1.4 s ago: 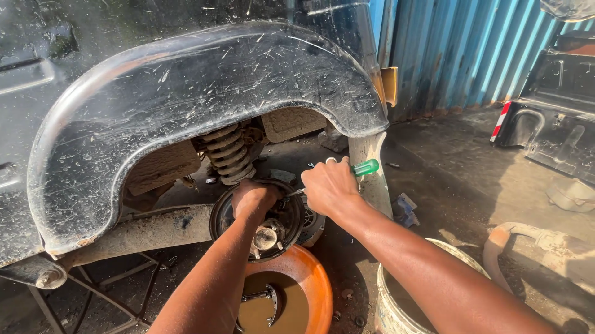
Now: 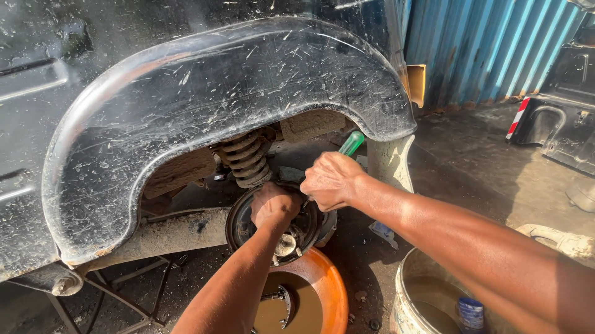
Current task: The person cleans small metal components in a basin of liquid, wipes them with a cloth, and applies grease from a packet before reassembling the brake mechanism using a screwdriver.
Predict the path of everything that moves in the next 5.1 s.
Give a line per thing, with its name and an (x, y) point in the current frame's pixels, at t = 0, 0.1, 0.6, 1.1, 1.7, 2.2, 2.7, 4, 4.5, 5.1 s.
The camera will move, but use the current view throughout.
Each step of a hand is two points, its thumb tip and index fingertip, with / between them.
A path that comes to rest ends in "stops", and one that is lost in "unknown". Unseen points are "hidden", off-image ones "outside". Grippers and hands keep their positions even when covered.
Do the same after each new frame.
green-handled screwdriver: (333, 167) (328, 166) (324, 177) (322, 187) (317, 200) (322, 210) (323, 240) (318, 243) (310, 237) (312, 228)
right hand: (336, 193)/(338, 193) (337, 191)/(335, 190) (315, 197)/(318, 200) (324, 187)/(329, 178) (334, 208)/(333, 208) (335, 230)/(338, 238) (324, 244)/(320, 231) (328, 251)/(315, 225) (312, 254)/(314, 228) (320, 241)/(321, 238)

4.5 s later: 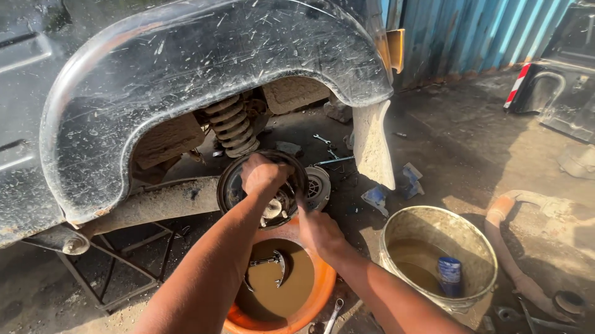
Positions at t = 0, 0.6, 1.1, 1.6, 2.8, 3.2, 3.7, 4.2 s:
green-handled screwdriver: (299, 204) (300, 195) (297, 192) (297, 194) (293, 201) (299, 200) stops
left hand: (293, 169)/(272, 174) (290, 164)/(266, 161) (288, 159)/(267, 160) (285, 165)/(263, 164) (288, 166)/(258, 158) (283, 156)/(259, 157) (289, 184)/(291, 171) (280, 184)/(288, 173)
right hand: (301, 220)/(304, 196) (307, 206)/(309, 204) (297, 217)/(305, 195) (310, 214)/(303, 191) (297, 223)/(299, 216) (305, 199)/(308, 211) (312, 189)/(311, 200) (306, 202)/(311, 213)

